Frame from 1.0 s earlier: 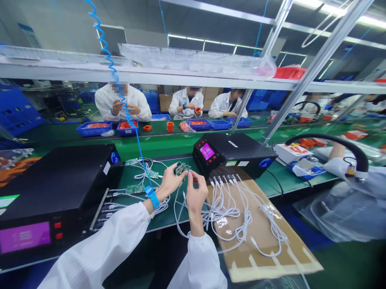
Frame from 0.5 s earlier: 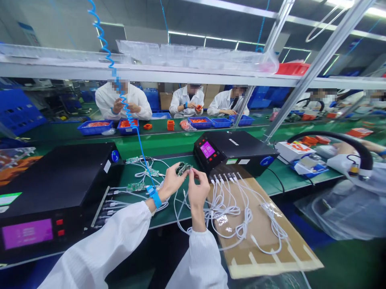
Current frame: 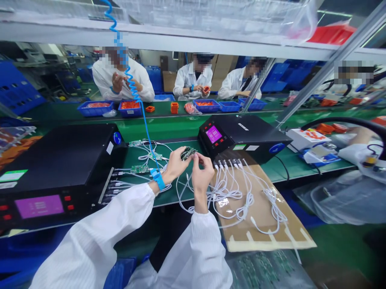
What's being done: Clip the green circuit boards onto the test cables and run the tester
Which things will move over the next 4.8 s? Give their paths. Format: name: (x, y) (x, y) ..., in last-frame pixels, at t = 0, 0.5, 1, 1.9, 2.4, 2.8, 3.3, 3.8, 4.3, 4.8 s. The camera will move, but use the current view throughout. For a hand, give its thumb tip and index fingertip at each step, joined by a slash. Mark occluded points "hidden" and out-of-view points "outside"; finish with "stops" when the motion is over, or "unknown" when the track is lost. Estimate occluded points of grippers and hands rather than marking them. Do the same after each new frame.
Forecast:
bunch of green circuit boards: (187, 153) (187, 149) (186, 145) (193, 154) (194, 155) (193, 158) (193, 159) (196, 159) (176, 151) (173, 168)
green circuit board: hidden hidden hidden hidden hidden hidden hidden hidden (182, 163) (164, 157)
white test cable: (188, 181) (192, 168) (191, 167) (188, 181) (188, 183) (188, 184) (189, 184) (189, 186) (183, 173) hidden
left hand: (193, 154)/(192, 154) (195, 150)/(191, 149) (196, 146)/(191, 147) (199, 156)/(198, 154) (199, 156)/(197, 156) (197, 159)/(195, 162) (197, 159)/(196, 161) (198, 160)/(198, 164) (183, 152)/(182, 153) (179, 153)/(177, 160)
right hand: (197, 155)/(195, 153) (194, 158)/(194, 158) (187, 164)/(192, 168) (208, 155)/(206, 154) (206, 155)/(204, 154) (205, 156)/(202, 156) (204, 156)/(202, 156) (205, 157)/(203, 157) (194, 152)/(197, 150) unknown

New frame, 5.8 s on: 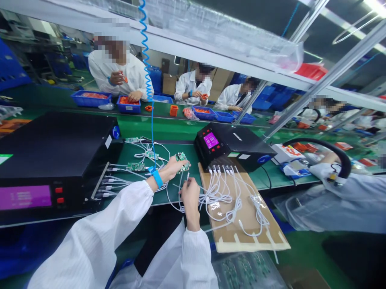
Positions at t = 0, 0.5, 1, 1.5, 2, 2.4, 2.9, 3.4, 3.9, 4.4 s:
bunch of green circuit boards: (182, 161) (185, 160) (185, 160) (184, 159) (185, 161) (186, 160) (190, 159) stops
left hand: (188, 161)/(186, 161) (191, 164)/(186, 164) (191, 166)/(187, 162) (191, 165)/(184, 163) (191, 169)/(185, 164) (191, 166)/(186, 162) (197, 165)/(189, 154) (198, 164)/(189, 151) stops
right hand: (187, 181)/(185, 179) (189, 177)/(185, 177) (188, 177)/(185, 177) (188, 177)/(185, 177) (189, 178)/(185, 178) (191, 180)/(188, 177) (187, 190)/(183, 191) stops

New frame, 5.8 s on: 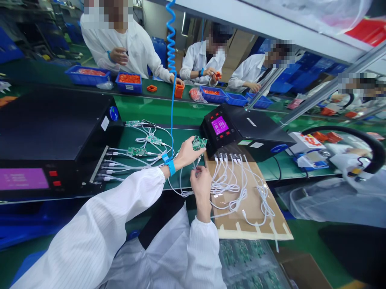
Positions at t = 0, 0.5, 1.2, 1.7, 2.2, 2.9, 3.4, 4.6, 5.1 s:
bunch of green circuit boards: (198, 144) (198, 143) (200, 148) (201, 150) (201, 152) (196, 150) (197, 150) (193, 159) (197, 164)
white test cable: hidden hidden hidden hidden hidden hidden hidden (214, 182) (206, 172)
left hand: (205, 148)/(200, 141) (204, 149)/(199, 139) (204, 154)/(201, 148) (204, 156)/(201, 153) (202, 156)/(199, 155) (202, 154)/(202, 150) (202, 156)/(201, 153) (203, 154)/(200, 155) (201, 160)/(204, 158)
right hand: (195, 170)/(194, 168) (194, 166)/(198, 166) (211, 154)/(208, 152) (211, 152)/(209, 151) (211, 151)/(208, 151) (208, 149)/(204, 149) (208, 149)/(203, 149) (217, 178)/(212, 178) (208, 178)/(205, 180)

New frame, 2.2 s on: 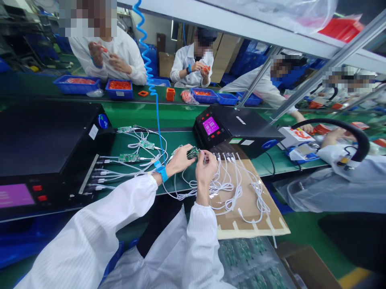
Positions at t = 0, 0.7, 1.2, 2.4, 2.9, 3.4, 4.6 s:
bunch of green circuit boards: (192, 153) (188, 152) (189, 152) (185, 161) (190, 166) (194, 160) (197, 158)
white test cable: hidden hidden hidden (207, 183) (200, 173) (208, 169) (206, 175)
left hand: (194, 157)/(191, 157) (194, 156)/(194, 151) (194, 157)/(193, 155) (195, 155)/(192, 157) (193, 162)/(196, 160) (202, 157)/(201, 159) (210, 159)/(201, 158)
right hand: (203, 152)/(200, 152) (200, 150)/(196, 150) (199, 151)/(195, 150) (210, 178)/(206, 178) (202, 179)/(199, 182) (209, 179)/(207, 177) (209, 184)/(204, 178)

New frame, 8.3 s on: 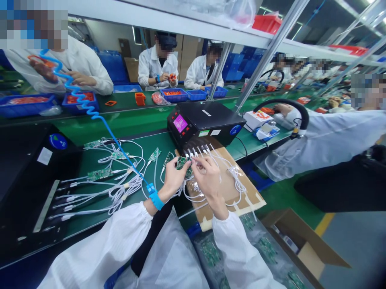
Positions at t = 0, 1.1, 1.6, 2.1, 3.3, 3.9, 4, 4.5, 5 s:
bunch of green circuit boards: (182, 164) (180, 164) (179, 164) (180, 161) (176, 162) (171, 159) (170, 159) (177, 175) (175, 171)
left hand: (192, 160)/(189, 161) (192, 162)/(190, 161) (192, 163)/(192, 161) (191, 160)/(189, 158) (186, 160)/(186, 160) (184, 155)/(184, 163) (181, 152)/(181, 161) (179, 167)/(180, 165) (181, 168)/(182, 163)
right hand: (193, 161)/(191, 159) (193, 161)/(190, 162) (194, 162)/(191, 162) (194, 176)/(195, 175) (182, 178)/(181, 185) (185, 194)/(186, 195) (187, 200)/(188, 200) (193, 202)/(186, 197) (200, 205)/(193, 203)

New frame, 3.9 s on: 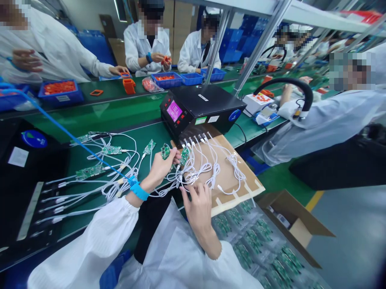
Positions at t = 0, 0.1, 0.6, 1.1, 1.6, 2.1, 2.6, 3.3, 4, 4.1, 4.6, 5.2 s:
bunch of green circuit boards: (166, 152) (164, 152) (173, 168) (171, 164) (182, 167) (183, 168) (184, 168) (189, 163) (209, 170) (208, 169) (207, 172) (207, 175)
green circuit board: hidden hidden (176, 170) (175, 170) (187, 173) (187, 174) (189, 176) (192, 172) (209, 181) (211, 182) (215, 185) (215, 187)
white test cable: hidden hidden (186, 189) (185, 185) (192, 187) (191, 187) (192, 187) (196, 187) (208, 195) (211, 195) (213, 199) (212, 201)
left hand: (179, 147)/(180, 155) (176, 143)/(177, 153) (175, 160)/(176, 157) (176, 160)/(178, 155) (187, 161)/(189, 158) (189, 161)/(189, 158) (193, 163)/(189, 160) (182, 154)/(196, 159) (214, 164)/(215, 166) (216, 165)/(216, 167) (221, 170)/(218, 172) (223, 173)/(217, 177)
right hand: (183, 187)/(184, 187) (185, 193)/(186, 192) (192, 194)/(184, 189) (199, 197)/(192, 195) (197, 195)/(194, 196) (197, 195)/(193, 196) (198, 195)/(194, 196) (206, 224)/(197, 219) (218, 177)/(217, 170) (218, 177)/(217, 171) (222, 179)/(220, 174) (221, 181)/(219, 177)

